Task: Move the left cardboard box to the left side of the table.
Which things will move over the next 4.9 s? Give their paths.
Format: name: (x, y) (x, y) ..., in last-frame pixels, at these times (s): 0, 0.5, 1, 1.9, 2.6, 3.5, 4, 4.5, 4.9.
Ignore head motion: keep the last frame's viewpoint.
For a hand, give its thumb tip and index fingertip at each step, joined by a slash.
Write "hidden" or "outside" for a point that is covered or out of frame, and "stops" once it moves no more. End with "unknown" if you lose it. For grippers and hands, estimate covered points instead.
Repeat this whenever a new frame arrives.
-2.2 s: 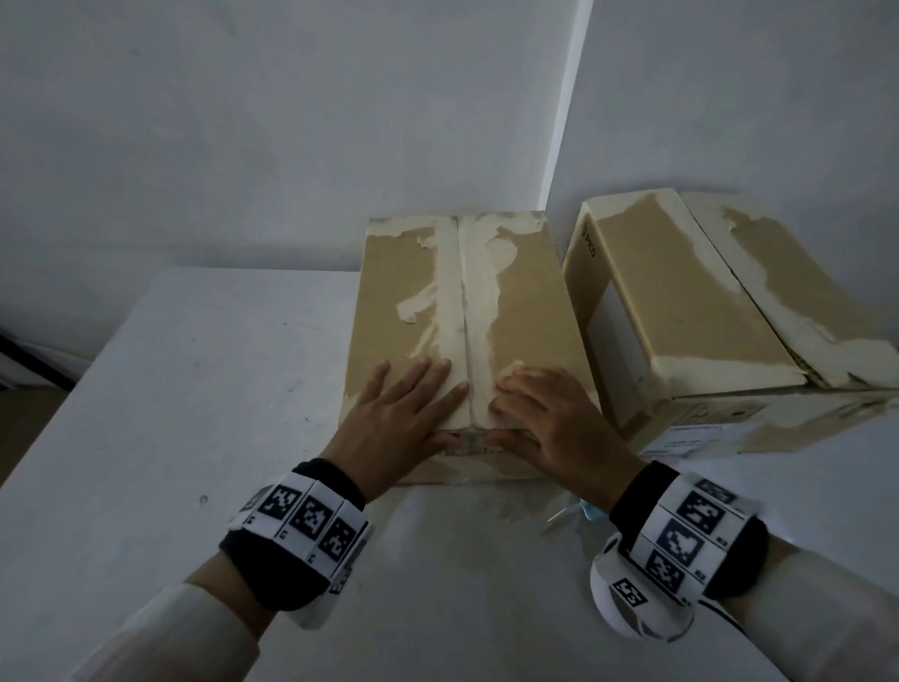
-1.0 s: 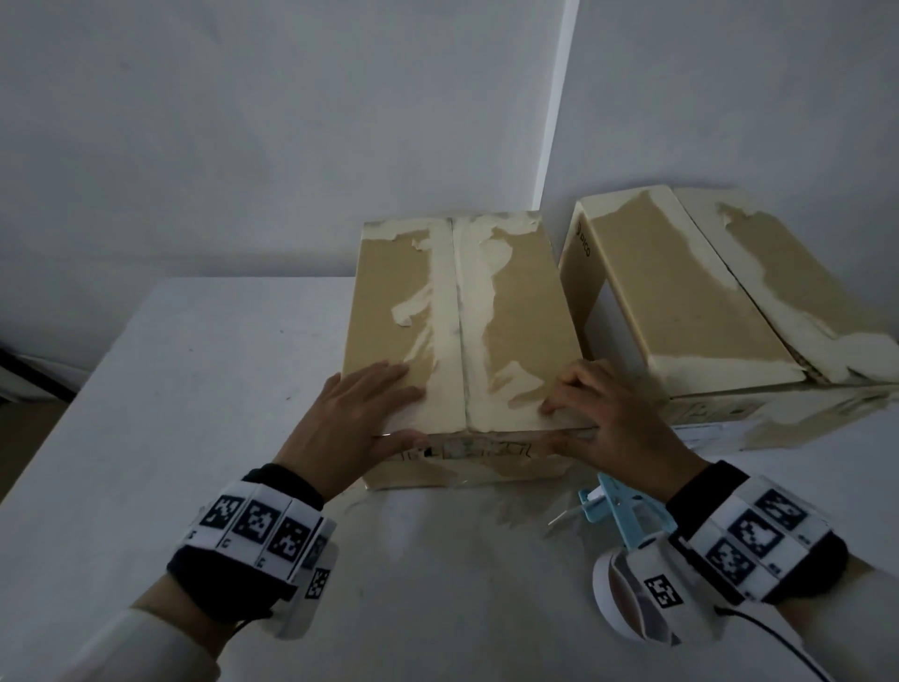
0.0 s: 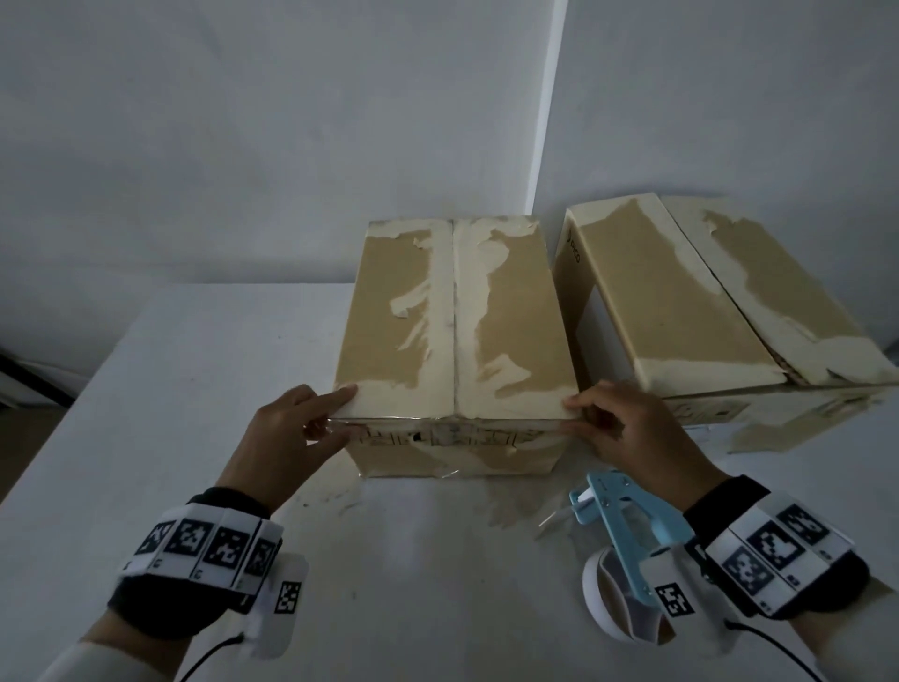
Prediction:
cardboard box with taped flaps: (454, 342) (454, 342) (454, 342) (454, 342) (452, 331) (411, 366) (360, 345) (211, 328) (133, 322)
left hand: (351, 440)/(353, 391) (332, 444)/(343, 407) (350, 429)/(356, 368) (343, 431)/(354, 373) (369, 366)/(349, 337) (412, 422)/(387, 362) (377, 397)/(333, 343) (250, 359)/(207, 326) (164, 337)/(124, 313)
right hand: (569, 427)/(560, 406) (579, 432)/(555, 401) (556, 435)/(548, 382) (562, 439)/(551, 389) (542, 367)/(554, 337) (504, 339)/(516, 306) (434, 326)/(458, 277) (280, 325)/(321, 284) (194, 316)/(243, 278)

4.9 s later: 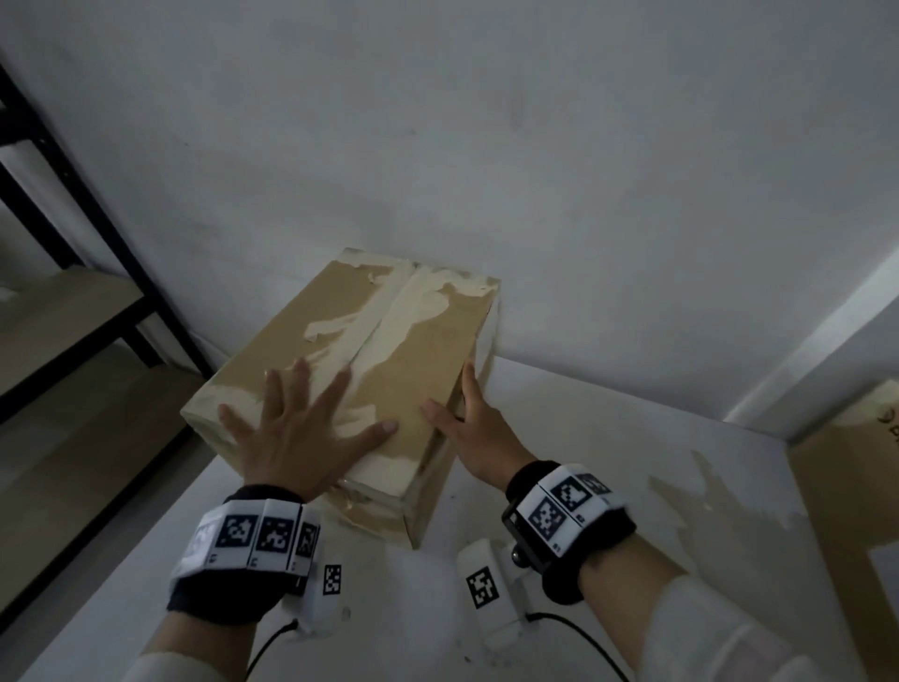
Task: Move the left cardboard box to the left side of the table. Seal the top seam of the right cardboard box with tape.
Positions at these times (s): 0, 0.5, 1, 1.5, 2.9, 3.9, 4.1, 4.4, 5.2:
cardboard box with taped flaps: (358, 382) (357, 393) (687, 508) stops
cardboard box with torn, loose flaps: (857, 506) (857, 506) (857, 506) outside outside outside outside outside outside
left hand: (395, 419)/(346, 365) (393, 411)/(356, 367) (800, 597)/(745, 491) outside outside outside outside outside (848, 513)/(746, 419)
right hand: (422, 396)/(467, 357) (468, 415)/(504, 362) outside outside outside outside outside outside outside

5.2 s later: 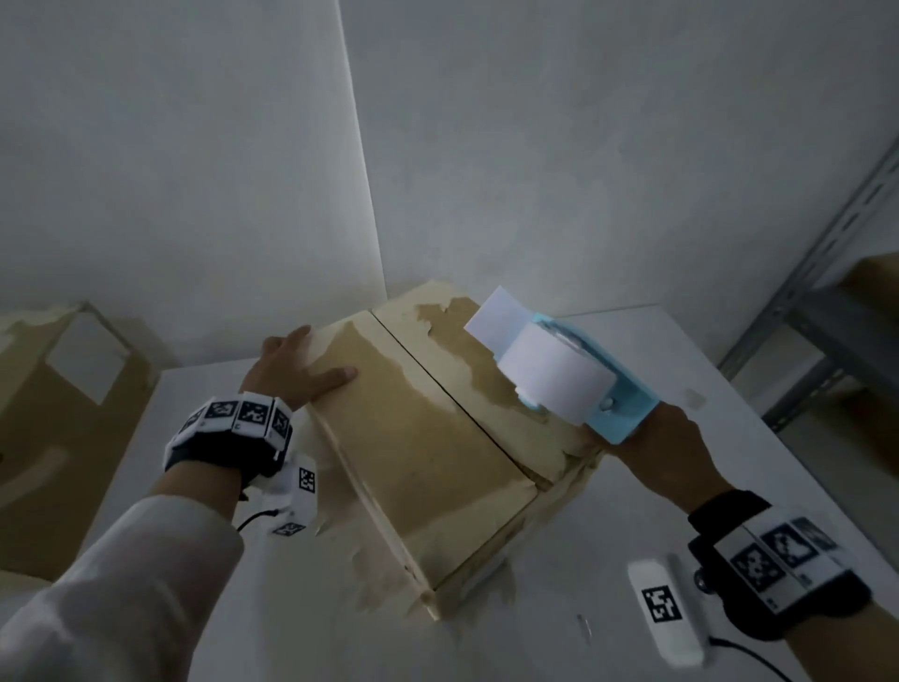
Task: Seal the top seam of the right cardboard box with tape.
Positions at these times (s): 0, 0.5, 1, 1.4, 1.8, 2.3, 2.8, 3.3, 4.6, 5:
cardboard box with torn, loose flaps: (449, 429) (474, 487) (462, 494) stops
blue and white tape dispenser: (569, 373) (635, 274) (503, 284) (484, 281) (425, 288) (396, 316) (395, 339) (399, 358) (392, 381) (385, 379)
left hand: (356, 368)/(306, 334) (351, 509)/(295, 449) (364, 320)/(396, 362) (369, 343)/(382, 334) (337, 373)/(345, 372) (313, 374)/(315, 362) (279, 371)/(278, 385) (292, 375)/(291, 391) (321, 425)/(329, 431) (320, 448)/(328, 447)
right hand: (590, 430)/(611, 421) (616, 349)/(610, 354) (518, 381)/(513, 388) (470, 364)/(486, 379) (439, 379)/(444, 368) (410, 395)/(419, 374) (426, 399)/(441, 397) (436, 415)/(447, 410) (426, 431)/(432, 431) (425, 437)/(429, 433)

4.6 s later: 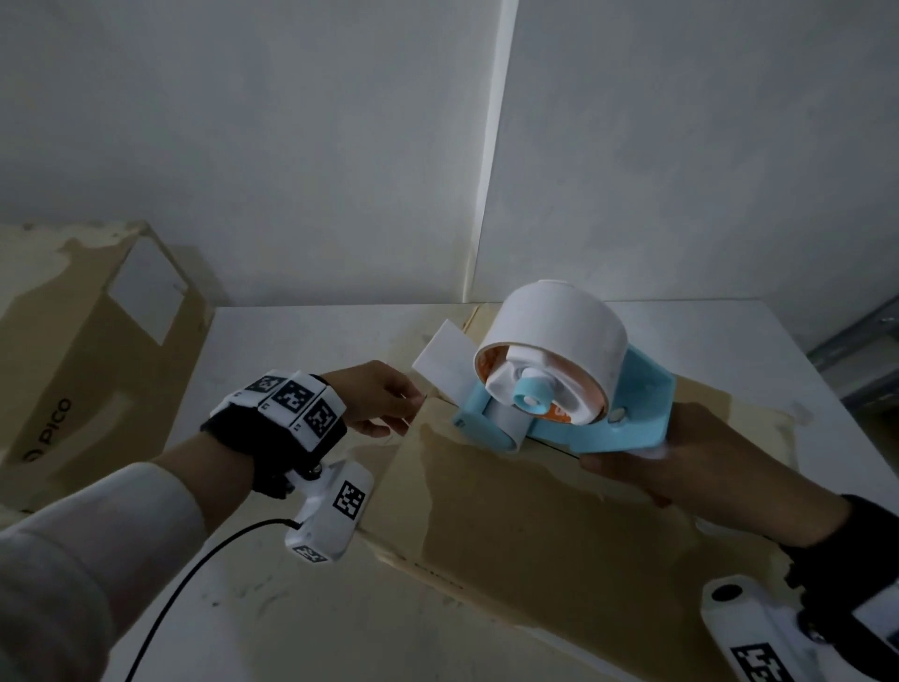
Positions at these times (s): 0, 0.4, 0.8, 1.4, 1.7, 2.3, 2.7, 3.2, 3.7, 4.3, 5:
cardboard box with torn, loose flaps: (576, 506) (576, 506) (576, 506) (576, 506) (576, 506) (576, 506) (551, 486) (537, 474) (537, 466) (523, 444) (495, 428)
blue and white tape dispenser: (551, 382) (549, 383) (546, 379) (531, 372) (519, 368) (536, 367) (517, 314) (514, 308) (569, 351) (803, 493) (790, 519)
left hand: (421, 405)/(426, 410) (416, 429)/(420, 426) (431, 377)/(448, 398) (465, 439)/(453, 397) (440, 416)/(431, 396) (532, 519)/(458, 423) (459, 422)/(444, 355) (445, 373)/(438, 329) (434, 371)/(434, 324) (432, 367)/(434, 325) (552, 424)/(534, 366)
right hand: (581, 444)/(585, 444) (578, 451)/(593, 451) (574, 448)/(587, 444) (567, 446)/(564, 428) (553, 439)/(577, 445) (572, 447)/(609, 464) (539, 387)/(572, 411) (539, 390)/(571, 404) (603, 433)/(615, 445) (857, 616)/(892, 639) (802, 625)/outside

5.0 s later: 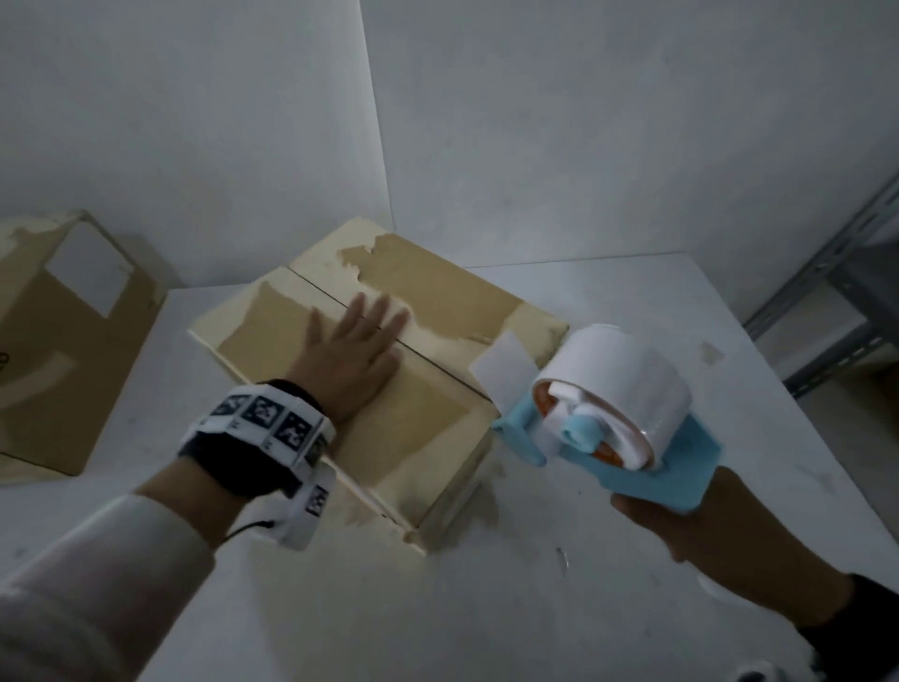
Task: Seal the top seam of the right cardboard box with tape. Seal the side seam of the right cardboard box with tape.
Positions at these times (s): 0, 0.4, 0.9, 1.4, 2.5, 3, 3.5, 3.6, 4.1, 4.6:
cardboard box with torn, loose flaps: (386, 368) (318, 339) (318, 338) (320, 335) (324, 350) (314, 347) (309, 346) (301, 347) (323, 340) (338, 330)
blue and white tape dispenser: (604, 415) (522, 373) (535, 400) (593, 431) (528, 399) stops
left hand: (400, 347)/(406, 306) (428, 400)/(424, 327) (427, 396)/(421, 322) (428, 410)/(427, 326) (361, 493)/(397, 481) (377, 433)/(346, 401) (344, 435)/(331, 378) (309, 408)/(291, 342) (298, 364)/(263, 321) (305, 389)/(275, 337)
right hand: (608, 504)/(645, 537) (530, 450)/(565, 460) (537, 475)/(564, 472) (593, 482)/(619, 499) (416, 403)/(450, 331) (403, 411)/(442, 376) (394, 423)/(412, 359) (391, 434)/(410, 353) (409, 426)/(451, 353) (549, 513)/(595, 427)

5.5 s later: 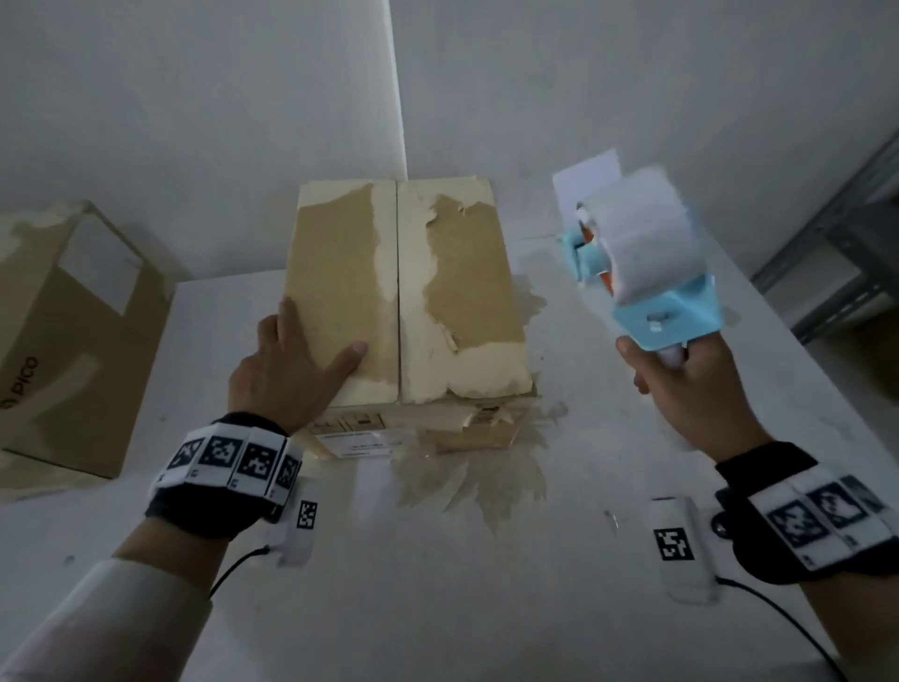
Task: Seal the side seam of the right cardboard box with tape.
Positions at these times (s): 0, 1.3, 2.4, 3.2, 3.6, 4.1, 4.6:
cardboard box with torn, loose flaps: (405, 312) (386, 319) stops
blue and white tape dispenser: (643, 264) (479, 190) (423, 315) (430, 359) (441, 369) (419, 370) (439, 373)
left hand: (362, 340)/(287, 297) (388, 287)/(411, 293) (295, 403)/(289, 398) (249, 398)/(259, 403) (252, 399)/(262, 407) (268, 409)/(274, 418) (302, 438)/(294, 431)
right hand: (617, 338)/(632, 324) (526, 287)/(521, 282) (493, 385)/(481, 343) (486, 434)/(484, 389) (493, 432)/(502, 409) (484, 441)/(499, 406) (488, 426)/(496, 405)

